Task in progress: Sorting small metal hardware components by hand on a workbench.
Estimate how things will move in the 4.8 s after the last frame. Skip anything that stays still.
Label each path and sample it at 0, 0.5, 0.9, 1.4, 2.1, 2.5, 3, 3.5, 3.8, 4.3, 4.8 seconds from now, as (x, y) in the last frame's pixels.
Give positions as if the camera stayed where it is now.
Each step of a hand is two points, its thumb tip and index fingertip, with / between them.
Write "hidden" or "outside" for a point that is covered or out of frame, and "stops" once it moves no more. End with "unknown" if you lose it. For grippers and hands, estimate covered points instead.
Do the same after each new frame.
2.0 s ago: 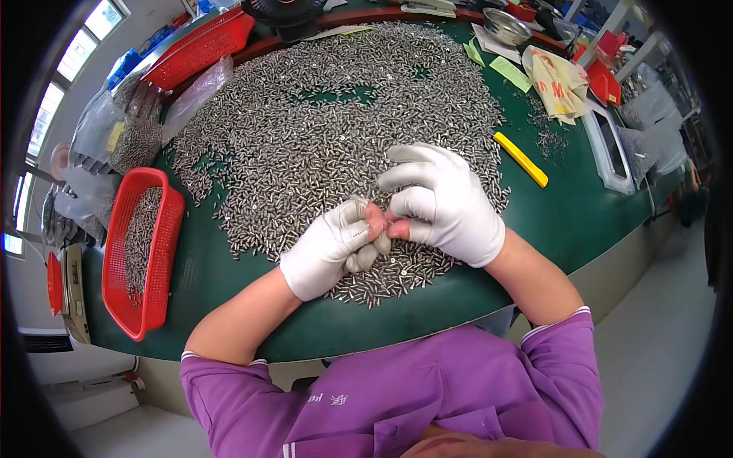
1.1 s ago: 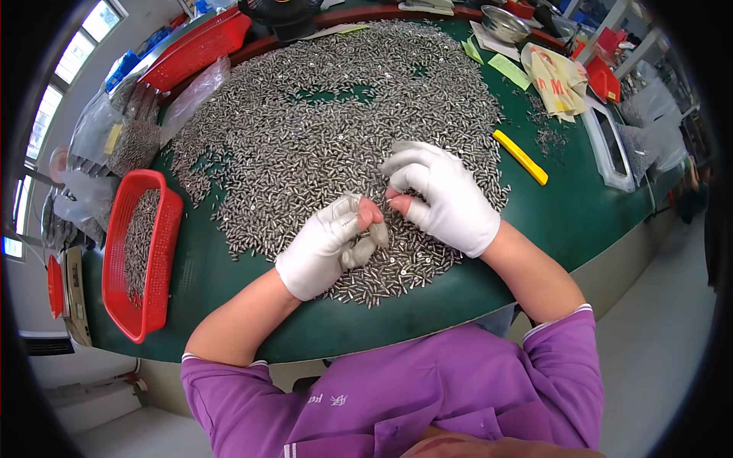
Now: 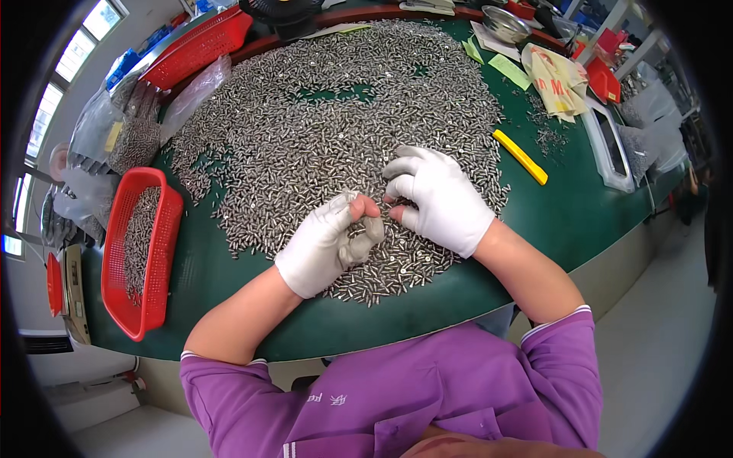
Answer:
handful of small metal pins: (357, 228) (367, 239) (363, 233) (369, 239) (363, 234) (360, 232) (362, 233) (364, 233) (365, 240) stops
small metal pin: hidden hidden hidden hidden hidden (393, 202) (386, 223) hidden hidden hidden hidden
left hand: (354, 198)/(372, 212) (378, 216)/(384, 215) (372, 208)/(380, 217) (376, 214)/(386, 217) (365, 201)/(385, 221) (363, 204)/(376, 217) (380, 223)/(385, 229) (364, 198)/(385, 223) (373, 218)/(380, 225) stops
right hand: (401, 211)/(399, 198) (389, 220)/(384, 205) (414, 203)/(408, 186) (395, 221)/(383, 205) (407, 200)/(408, 191) (403, 208)/(404, 197) (391, 235)/(396, 210) (414, 202)/(413, 193) (403, 206)/(403, 194) (417, 193)/(411, 178) (402, 208)/(406, 195)

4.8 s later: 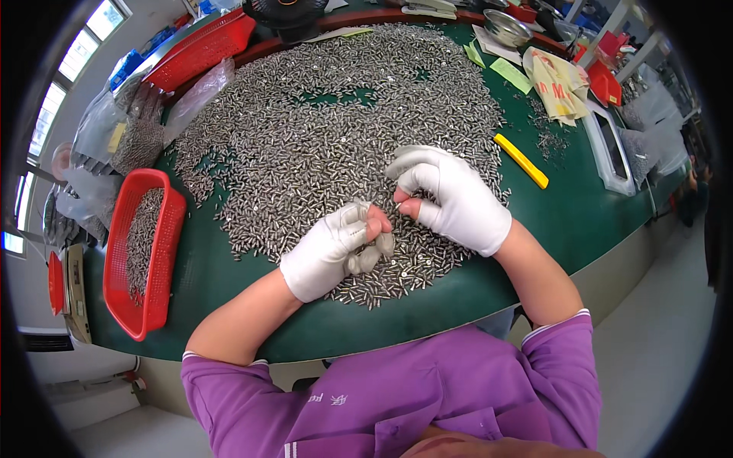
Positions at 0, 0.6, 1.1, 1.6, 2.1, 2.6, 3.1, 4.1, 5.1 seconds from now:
left hand: (376, 219)/(384, 228) (376, 217)/(386, 229) (370, 214)/(382, 226) (365, 208)/(380, 218) (382, 224)/(384, 224) (365, 204)/(383, 220) (380, 224)/(384, 228) (377, 224)/(383, 227) (368, 205)/(382, 220)
right hand: (404, 211)/(407, 198) (407, 210)/(403, 189) (413, 204)/(412, 193) (409, 214)/(408, 204) (387, 233)/(384, 215) (401, 203)/(402, 197) (394, 228)/(388, 213) (389, 243)/(394, 213) (409, 205)/(410, 197)

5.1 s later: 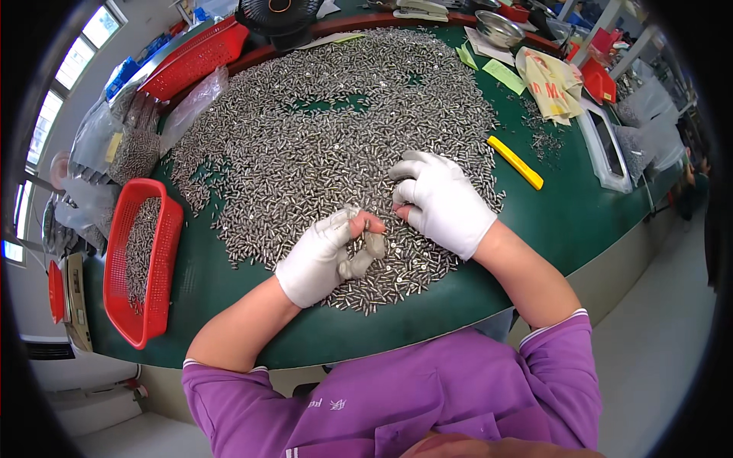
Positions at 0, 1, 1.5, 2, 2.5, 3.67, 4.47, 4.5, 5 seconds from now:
left hand: (361, 213)/(376, 226) (364, 211)/(367, 234) (365, 217)/(372, 229) (363, 220)/(372, 230) (378, 229)/(384, 228) (372, 230)/(376, 223) (365, 217)/(377, 226) (362, 213)/(376, 225) (370, 227)/(379, 224)
right hand: (403, 210)/(403, 202) (544, 114)/(555, 96) (429, 165)/(430, 154) (426, 164)/(428, 156) (384, 232)/(377, 216) (408, 199)/(415, 184) (409, 199)/(405, 180) (411, 196)/(410, 181) (384, 231)/(380, 218)

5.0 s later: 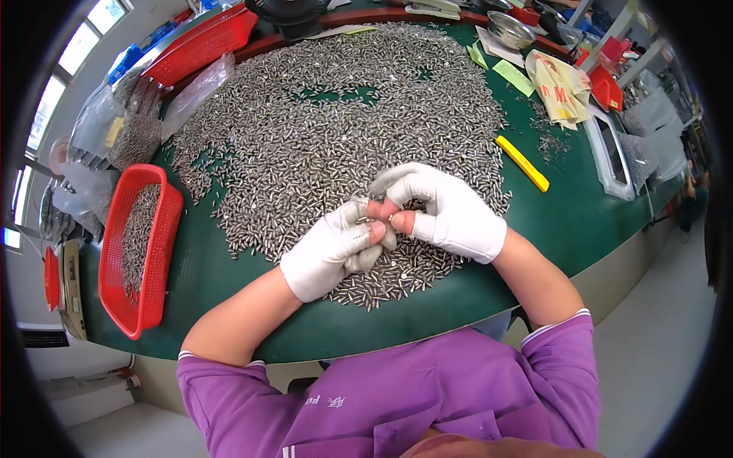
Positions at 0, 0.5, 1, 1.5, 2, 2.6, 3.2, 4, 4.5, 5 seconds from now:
small metal pin: hidden hidden hidden hidden (398, 201) (383, 218) hidden hidden hidden hidden
left hand: (378, 220)/(387, 218) (370, 203)/(378, 219) (369, 214)/(380, 217) (379, 223)/(383, 221) (369, 203)/(382, 216) (375, 220)/(385, 213) (366, 207)/(381, 218) (381, 224)/(383, 224) (372, 210)/(383, 223) (365, 202)/(375, 220)
right hand: (392, 226)/(389, 212) (413, 199)/(416, 187) (415, 206)/(415, 192) (390, 231)/(388, 212) (408, 205)/(407, 193) (387, 220)/(377, 209) (404, 200)/(404, 187) (392, 236)/(393, 215) (406, 204)/(403, 188) (408, 206)/(404, 195)

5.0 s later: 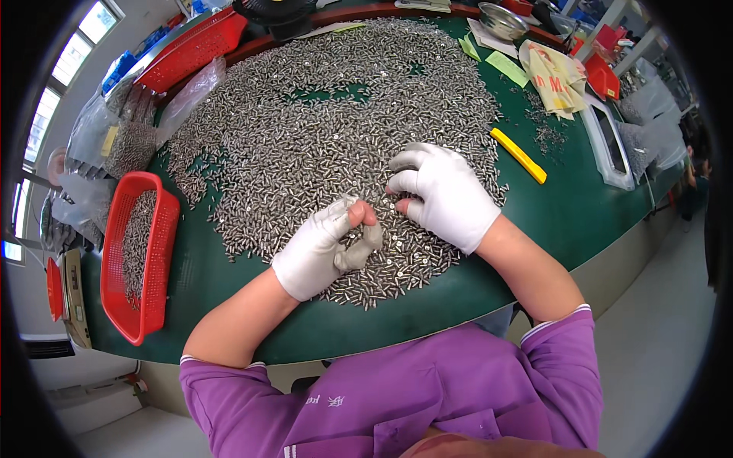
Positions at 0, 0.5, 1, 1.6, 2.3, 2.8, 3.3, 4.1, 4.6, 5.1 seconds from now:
left hand: (358, 201)/(369, 219) (367, 216)/(379, 215) (367, 212)/(375, 225) (368, 216)/(378, 228) (370, 213)/(385, 223) (359, 206)/(376, 226) (383, 228)/(381, 235) (362, 209)/(379, 225) (361, 206)/(375, 221) (369, 214)/(377, 222)
right hand: (403, 203)/(398, 192) (382, 229)/(379, 212) (406, 196)/(403, 182) (395, 221)/(390, 207) (416, 194)/(418, 187) (404, 202)/(405, 194) (393, 233)/(383, 221) (397, 214)/(397, 203) (392, 218)/(391, 209) (393, 208)/(394, 197)

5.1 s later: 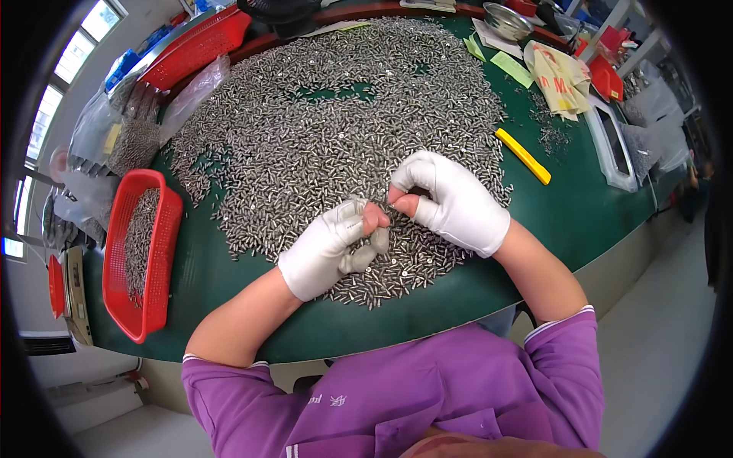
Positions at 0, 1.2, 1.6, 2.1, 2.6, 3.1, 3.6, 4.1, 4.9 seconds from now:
small metal pin: (388, 205) (378, 218) hidden hidden hidden hidden hidden hidden hidden
left hand: (374, 213)/(382, 221) (374, 219)/(385, 218) (374, 216)/(381, 223) (369, 214)/(385, 218) (377, 219)/(382, 219) (361, 203)/(381, 215) (375, 217)/(380, 218) (358, 195)/(375, 216) (373, 213)/(385, 209)
right hand: (398, 207)/(399, 196) (387, 223)/(382, 205) (393, 213)/(384, 196) (393, 204)/(393, 194) (386, 231)/(380, 213) (395, 212)/(394, 200) (397, 205)/(391, 190) (398, 210)/(395, 198) (382, 227)/(384, 207)

